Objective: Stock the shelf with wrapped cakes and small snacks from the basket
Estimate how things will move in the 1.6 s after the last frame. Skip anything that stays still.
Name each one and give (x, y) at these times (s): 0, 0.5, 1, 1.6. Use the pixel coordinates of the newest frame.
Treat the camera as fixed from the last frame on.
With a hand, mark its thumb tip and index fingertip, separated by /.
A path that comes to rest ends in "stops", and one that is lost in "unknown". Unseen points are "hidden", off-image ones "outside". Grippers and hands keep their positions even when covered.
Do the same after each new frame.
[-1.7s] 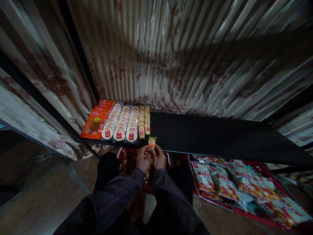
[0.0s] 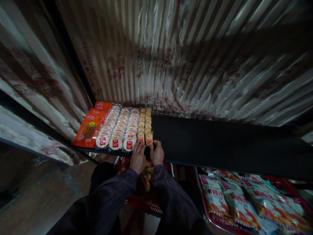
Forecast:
right hand: (151, 142)/(152, 143) (151, 143)/(151, 144) (157, 138)/(154, 135) (155, 134)/(153, 131)

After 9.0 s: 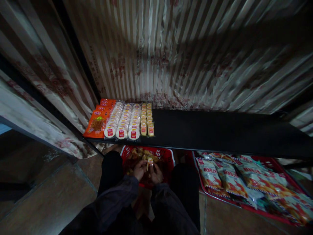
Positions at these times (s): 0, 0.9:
small yellow wrapped snack: (150, 163) (158, 154)
left hand: (147, 169)/(148, 163) (151, 158)/(155, 156)
right hand: (150, 163)/(149, 162) (158, 158)/(157, 156)

